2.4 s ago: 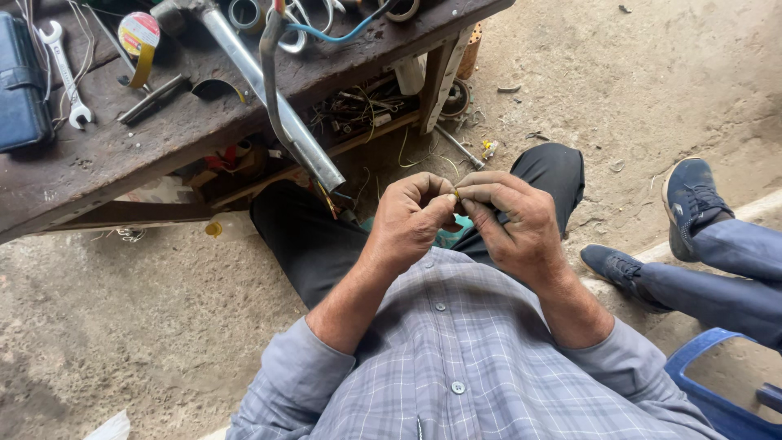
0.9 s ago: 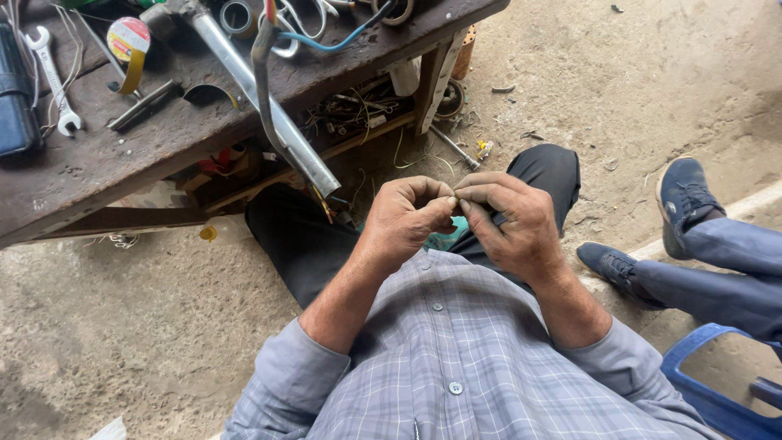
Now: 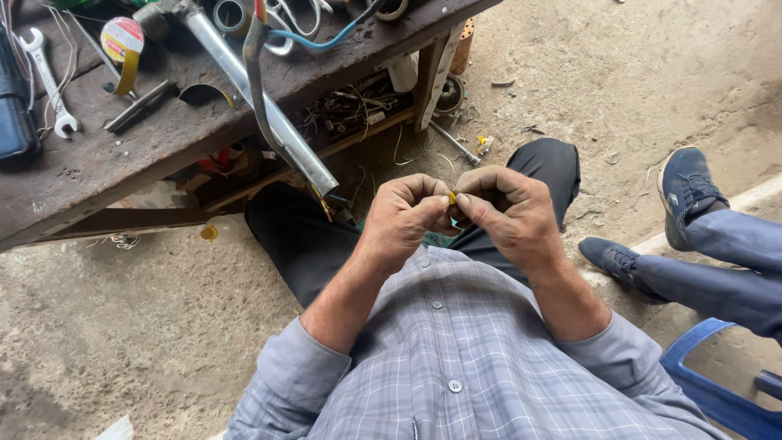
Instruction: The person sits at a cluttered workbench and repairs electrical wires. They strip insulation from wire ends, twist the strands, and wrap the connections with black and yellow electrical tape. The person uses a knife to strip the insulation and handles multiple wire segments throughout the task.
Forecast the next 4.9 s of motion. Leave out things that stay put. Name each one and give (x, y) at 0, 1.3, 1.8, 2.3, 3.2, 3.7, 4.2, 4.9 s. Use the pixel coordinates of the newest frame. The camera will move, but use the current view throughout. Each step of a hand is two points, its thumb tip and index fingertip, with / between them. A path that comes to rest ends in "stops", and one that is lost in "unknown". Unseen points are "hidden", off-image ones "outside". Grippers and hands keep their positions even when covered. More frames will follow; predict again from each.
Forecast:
black electrical tape strip: (448, 198) hidden hidden hidden (455, 188) (448, 175) (419, 151) hidden
yellow tape backing strip: (451, 197) hidden hidden hidden (466, 187) (447, 170) (480, 128) hidden
left hand: (446, 198)/(451, 198) (454, 208)/(440, 204) (461, 212)/(447, 205) (458, 213)/(445, 205) (436, 190)/(444, 183) (442, 181)/(442, 166) (375, 161)/(386, 157) (372, 235)/(383, 228)
right hand: (463, 200)/(461, 194) (465, 205)/(454, 201) (463, 206)/(452, 204) (461, 211)/(452, 203) (478, 189)/(467, 188) (458, 178)/(450, 174) (515, 123)/(505, 120) (417, 73)/outside

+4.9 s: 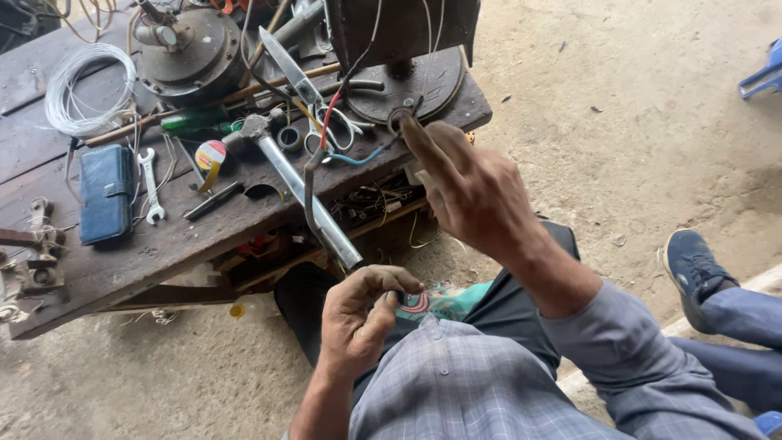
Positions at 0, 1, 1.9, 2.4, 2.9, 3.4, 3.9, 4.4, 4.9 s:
black electrical tape strip: hidden hidden (413, 198) (385, 147) (391, 154) (412, 188) (404, 187) (396, 187) (378, 158)
grey cable with red, yellow and blue wires: (315, 161) (315, 161) (315, 161) (317, 155) (322, 156) (312, 161) (305, 180) (298, 169) (306, 165)
left hand: (390, 299)/(400, 293) (370, 274)/(374, 262) (387, 214)/(349, 137) (376, 166)/(367, 118) (382, 172)/(377, 144) (378, 173)/(372, 157) (380, 170)/(361, 148) (368, 170)/(362, 147) (365, 179)/(358, 154)
right hand: (423, 176)/(411, 116) (451, 279)/(444, 210) (430, 181)/(424, 165) (401, 155)/(394, 146) (401, 167)/(394, 156) (437, 226)/(442, 217) (347, 131)/(354, 121) (409, 126)/(394, 102) (393, 174)/(381, 166)

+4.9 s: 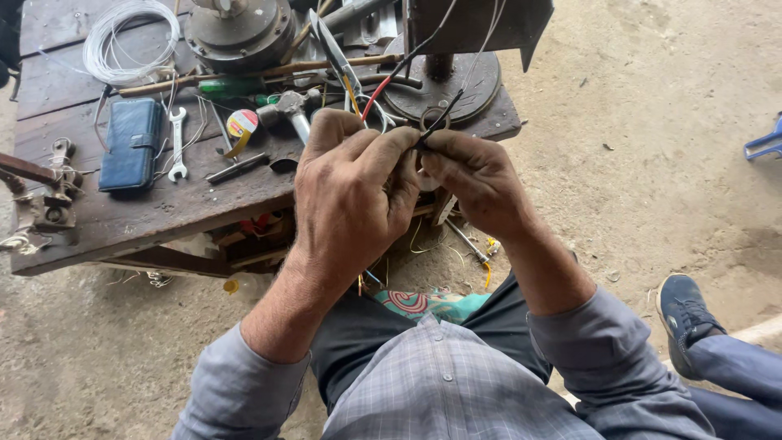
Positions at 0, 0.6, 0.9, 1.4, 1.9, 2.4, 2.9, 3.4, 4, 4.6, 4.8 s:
black electrical tape strip: (422, 144) (427, 162) (425, 157) (418, 161) (423, 128) (414, 151) (417, 142) (440, 151) (426, 146) (412, 140) (423, 146)
grey cable with red, yellow and blue wires: (357, 137) (369, 147) (367, 146) (372, 146) (359, 138) (360, 124) (349, 131) (348, 132) (355, 134) (354, 126) (354, 112)
left hand: (412, 159)/(411, 133) (414, 166)/(416, 138) (413, 170)/(416, 140) (410, 168)/(413, 142) (405, 169)/(399, 162) (405, 145)/(403, 125) (404, 161)/(404, 131) (398, 154)/(397, 135) (409, 143)/(408, 119) (407, 154)/(409, 120) (399, 147)/(394, 119)
right hand: (430, 164)/(417, 155) (440, 176)/(467, 111) (438, 176)/(461, 111) (432, 172)/(409, 149) (450, 145)/(439, 127) (469, 88)/(460, 94) (432, 178)/(414, 141) (469, 173)/(447, 170) (468, 65)/(439, 77) (419, 160)/(400, 140) (441, 165)/(425, 163)

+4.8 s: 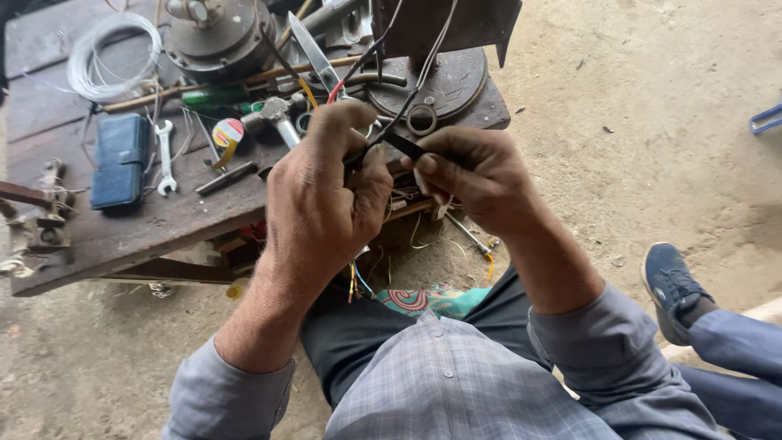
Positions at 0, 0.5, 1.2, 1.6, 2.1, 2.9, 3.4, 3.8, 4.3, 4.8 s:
black electrical tape strip: (404, 145) (382, 115) (394, 133) (420, 142) (392, 105) (406, 121) (383, 95) (399, 109) (407, 118) (381, 73)
grey cable with red, yellow and blue wires: (324, 120) (303, 145) (315, 129) (318, 134) (322, 139) (314, 120) (292, 136) (311, 111) (305, 115) (289, 130)
left hand: (376, 151)/(368, 123) (372, 142)/(364, 118) (383, 147)/(380, 126) (382, 138)/(372, 141) (392, 142)/(387, 115) (386, 133)/(377, 114) (380, 128)/(369, 99) (384, 121)/(378, 100) (383, 119)/(375, 107) (380, 109)/(374, 84)
right hand: (424, 165)/(408, 163) (365, 97)/(372, 87) (400, 156)/(382, 125) (447, 167)/(434, 163) (376, 81)/(418, 102) (434, 138)/(416, 139) (361, 62)/(376, 59) (422, 94)/(402, 81) (438, 131)/(422, 133) (383, 34)/(395, 49)

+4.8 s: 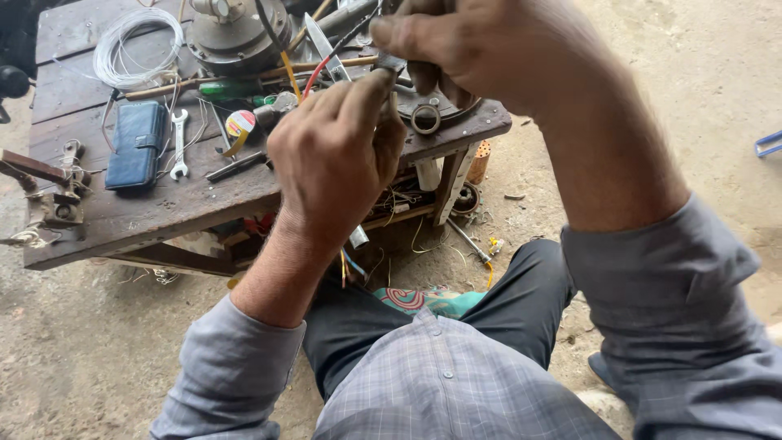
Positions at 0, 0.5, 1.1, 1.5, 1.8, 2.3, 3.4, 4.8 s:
black electrical tape strip: (391, 64) (402, 92) (399, 76) (410, 83) (409, 88) (397, 64) (435, 65) (442, 84)
grey cable with red, yellow and blue wires: (302, 114) (324, 85) (300, 121) (332, 92) (333, 88) (303, 115) (341, 85) (354, 83)
left hand: (388, 99)/(384, 75) (392, 102)/(393, 78) (384, 108)/(388, 72) (399, 103)/(397, 75) (402, 101)/(401, 80) (397, 103)/(391, 85) (421, 91)/(416, 66) (416, 107)/(417, 81)
right hand: (395, 26)/(406, 42) (411, 113)/(389, 92) (362, 43)/(378, 36) (434, 75)/(416, 45) (422, 100)/(406, 98) (394, 42)/(386, 27) (456, 55)/(463, 22) (455, 95)/(465, 90)

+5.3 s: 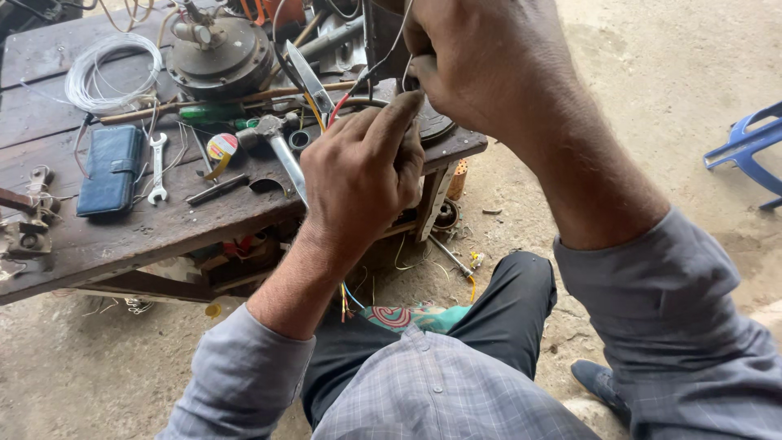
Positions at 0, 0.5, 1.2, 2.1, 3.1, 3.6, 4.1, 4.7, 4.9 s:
black electrical tape strip: (417, 105) (412, 101) (421, 123) hidden (411, 96) (417, 105) (416, 106) (405, 102) (407, 93)
grey cable with red, yellow and blue wires: (326, 134) (337, 108) (344, 124) (333, 97) (311, 125) (323, 116) (334, 121) (318, 116) (321, 116)
left hand: (413, 125)/(413, 96) (406, 121)/(404, 99) (408, 130)/(409, 107) (428, 98)/(415, 99) (404, 119)/(389, 104) (407, 115)/(394, 111) (413, 128)/(400, 116) (379, 92)/(374, 87) (397, 110)/(412, 97)
right hand: (415, 62)/(428, 47) (430, 125)/(436, 69) (423, 147)/(419, 136) (426, 152)/(423, 138) (439, 94)/(410, 70) (431, 98)/(431, 76) (408, 80)/(422, 57) (422, 88)/(417, 73) (421, 84)/(419, 70)

